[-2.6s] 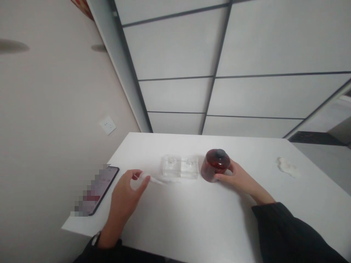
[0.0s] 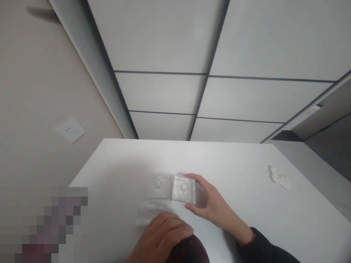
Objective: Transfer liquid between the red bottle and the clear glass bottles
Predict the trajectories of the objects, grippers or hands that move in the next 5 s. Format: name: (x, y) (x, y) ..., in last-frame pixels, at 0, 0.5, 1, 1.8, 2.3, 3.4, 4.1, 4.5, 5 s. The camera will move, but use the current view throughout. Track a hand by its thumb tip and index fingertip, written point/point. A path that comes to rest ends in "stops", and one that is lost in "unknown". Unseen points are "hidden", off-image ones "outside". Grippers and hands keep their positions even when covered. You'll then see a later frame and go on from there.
dark red round bottle: (189, 251) (189, 245) (188, 241) (189, 257) outside outside outside outside outside
small black bottle cap: hidden hidden hidden (195, 257) outside outside outside (227, 209) (224, 208)
clear square glass bottle: (184, 190) (188, 194) (189, 197) (258, 257) (215, 206) (187, 198) (187, 198) (187, 198) (189, 194)
right hand: (186, 205)/(185, 178) (186, 215)/(187, 181) (187, 214)/(189, 183) outside/(265, 216) (209, 217)/(215, 188) outside/(183, 256) outside (221, 209)/(222, 202) (188, 214)/(197, 174)

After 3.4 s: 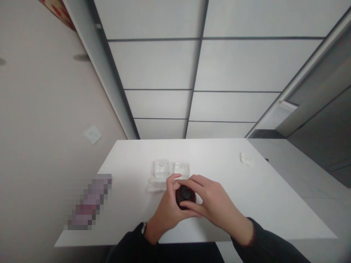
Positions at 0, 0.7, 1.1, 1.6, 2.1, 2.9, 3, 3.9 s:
small black bottle cap: (186, 194) (187, 195) (206, 174) (205, 174) stops
clear square glass bottle: (182, 170) (182, 170) (182, 170) (183, 167) (204, 171) (209, 186) (208, 186) (204, 184)
left hand: (203, 214)/(181, 175) (196, 207)/(181, 171) (192, 207)/(185, 176) (190, 203)/(186, 179) (190, 207)/(182, 186) (194, 205)/(180, 188) stops
right hand: (182, 203)/(178, 188) (185, 197)/(178, 200) (203, 175)/(205, 173) (183, 183)/(188, 158) (202, 181)/(206, 166) (214, 198)/(212, 173) (214, 198)/(210, 173) (212, 197)/(199, 172)

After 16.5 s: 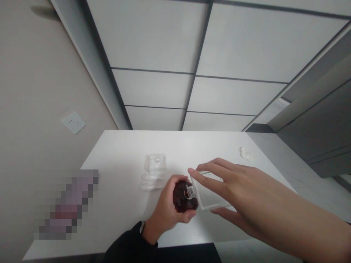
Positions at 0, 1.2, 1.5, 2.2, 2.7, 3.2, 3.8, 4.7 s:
clear square glass bottle: (213, 191) (205, 192) (206, 192) (205, 192) (205, 193) (204, 193) (203, 192) (198, 193)
left hand: (197, 216)/(186, 177) (197, 217)/(166, 163) (197, 216)/(159, 166) (168, 203)/(168, 195) (153, 190)/(168, 181) (137, 201)/(120, 174) (198, 223)/(183, 175) (202, 221)/(184, 180)
right hand: (214, 200)/(190, 177) (214, 190)/(190, 179) (212, 197)/(191, 181) (210, 190)/(189, 176) (210, 189)/(188, 176) (209, 187)/(187, 174) (209, 192)/(189, 182) (207, 199)/(191, 186)

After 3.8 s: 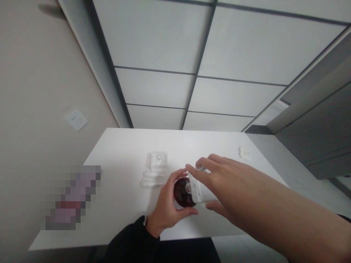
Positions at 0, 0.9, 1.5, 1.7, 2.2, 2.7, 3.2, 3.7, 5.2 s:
dark red round bottle: (184, 192) (184, 194) (183, 194) (184, 193) (184, 194) (184, 194) (184, 194) (184, 193) (181, 199)
clear square glass bottle: (203, 187) (198, 187) (196, 189) (195, 188) (194, 188) (195, 189) (198, 188) (196, 188) hidden
left hand: (198, 216)/(183, 171) (201, 215)/(185, 177) (199, 208)/(185, 177) (199, 208)/(185, 179) (200, 209)/(185, 179) (198, 209)/(185, 178) (200, 211)/(186, 178) (200, 209)/(186, 179) (198, 207)/(186, 181)
right hand: (208, 187)/(190, 177) (207, 193)/(192, 181) (210, 194)/(194, 184) (208, 190)/(193, 186) (205, 189)/(189, 182) (207, 194)/(188, 181) (207, 188)/(185, 178) (201, 188)/(184, 180) unknown

